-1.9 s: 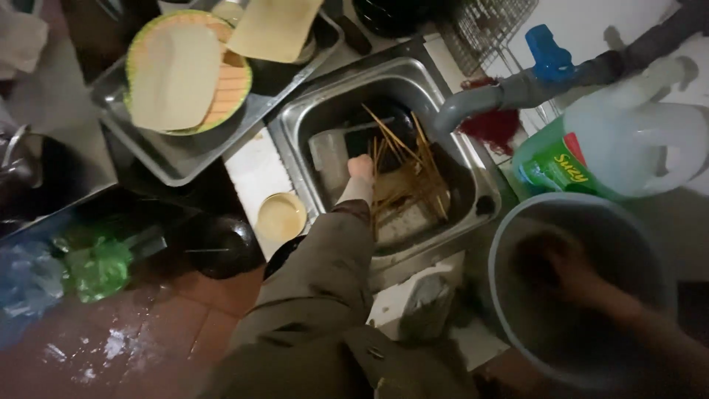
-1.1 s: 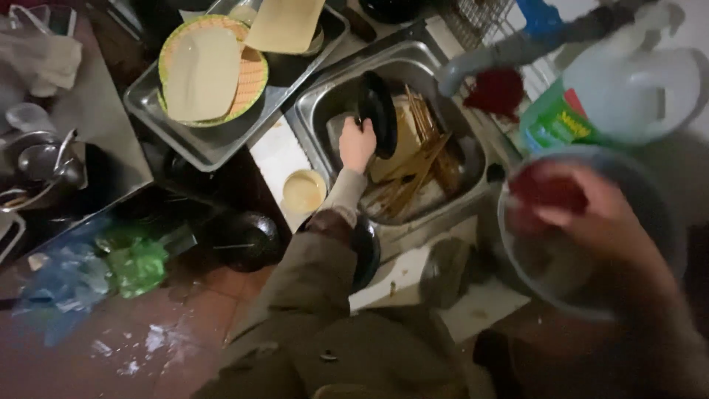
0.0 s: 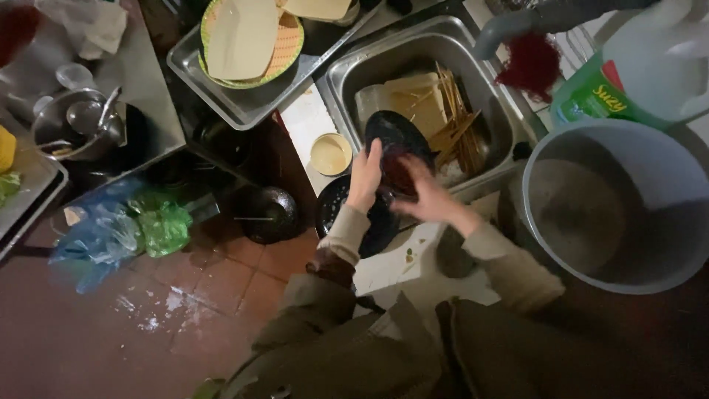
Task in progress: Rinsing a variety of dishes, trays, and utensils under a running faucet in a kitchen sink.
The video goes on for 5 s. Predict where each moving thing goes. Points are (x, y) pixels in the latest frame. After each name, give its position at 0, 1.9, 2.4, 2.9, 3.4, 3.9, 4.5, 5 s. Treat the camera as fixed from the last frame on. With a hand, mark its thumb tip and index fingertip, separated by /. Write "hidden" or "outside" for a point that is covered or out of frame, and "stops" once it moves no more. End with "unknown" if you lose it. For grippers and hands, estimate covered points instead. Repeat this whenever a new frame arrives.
round black plate: (399, 150) (363, 215) stops
red mesh scrubber: (399, 172) (461, 162) (569, 194) (557, 202) (568, 144) (391, 122) (431, 114) (442, 127)
beige rectangular tray: (414, 104) (414, 104) (414, 104) (430, 92) (427, 84) (409, 155) (407, 139) (426, 123)
left hand: (377, 139)/(376, 142) (362, 257)/(368, 227) (404, 152)/(404, 151) (408, 142)/(413, 133) (396, 128)/(390, 111) (363, 135)/(377, 131) (368, 135)/(376, 137) (403, 125)/(401, 122)
right hand: (397, 190)/(405, 157) (450, 166)/(463, 146) (586, 212)/(580, 192) (557, 220)/(544, 200) (555, 157)/(559, 134) (385, 144)/(379, 122) (417, 138)/(427, 125) (423, 143)/(436, 129)

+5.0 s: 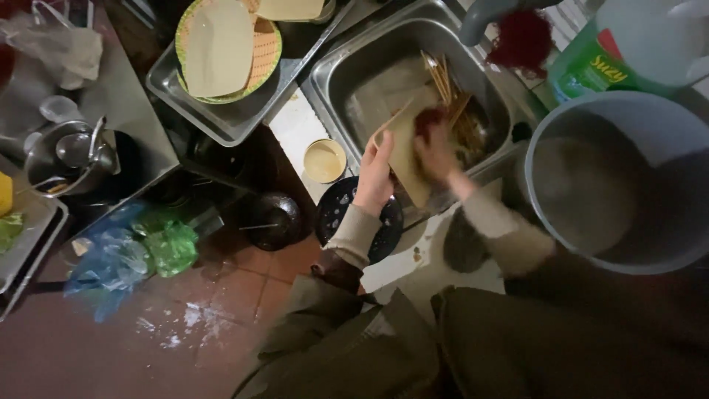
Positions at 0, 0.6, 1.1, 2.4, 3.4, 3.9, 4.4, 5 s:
red mesh scrubber: (430, 122) (478, 147) (395, 129) (489, 129) (387, 146) (373, 154) (573, 162) (566, 198)
beige rectangular tray: (407, 146) (419, 118) (409, 143) (412, 107) (329, 137) (314, 138) (305, 136) (305, 136)
small beige bowl: (323, 161) (323, 161) (323, 161) (323, 161) (294, 136) (290, 131) (285, 129) (285, 129)
bunch of wooden chopsticks: (454, 102) (454, 102) (454, 102) (454, 102) (454, 102) (454, 102) (454, 102) (438, 80)
left hand: (388, 130)/(386, 125) (359, 91)/(346, 95) (384, 131)/(395, 128) (441, 161)/(443, 131) (280, 150)/(268, 135) (285, 132)/(261, 134) (442, 150)/(432, 127) (434, 135)/(434, 137)
right hand: (413, 140)/(424, 124) (461, 132)/(468, 124) (397, 149)/(388, 133) (448, 113)/(477, 102) (382, 121)/(388, 131) (356, 154)/(366, 143) (561, 165)/(560, 143) (567, 149)/(562, 145)

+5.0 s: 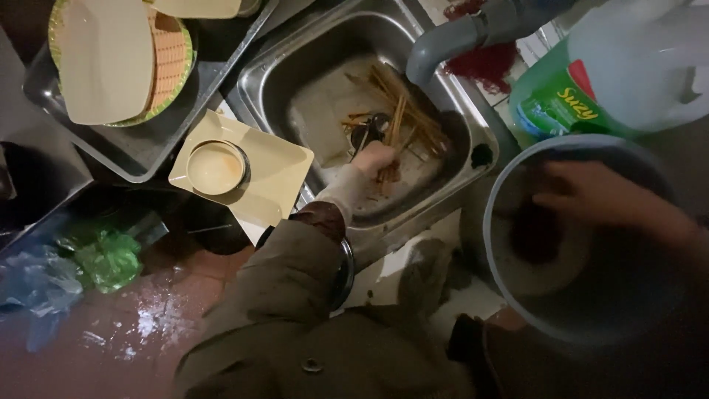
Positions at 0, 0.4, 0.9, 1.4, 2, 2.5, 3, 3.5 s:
red mesh scrubber: (536, 227) (536, 227) (536, 227) (536, 227) (536, 227) (536, 227) (536, 227) (517, 217)
bunch of wooden chopsticks: (397, 127) (430, 153) (441, 130) (497, 126) (485, 119) (599, 181) outside outside
left hand: (397, 164)/(397, 166) (469, 165)/(457, 149) (395, 149)/(393, 155) (402, 127)/(398, 133) (411, 119)/(395, 117) (415, 138)/(412, 131) (660, 234)/(635, 203) (623, 215)/(601, 188)
right hand: (544, 200)/(537, 192) (424, 151)/(443, 110) (423, 120)/(429, 129) (475, 110)/(466, 125) (477, 117)/(455, 126) (567, 198)/(557, 183) outside/(686, 190) (534, 162)/(541, 155)

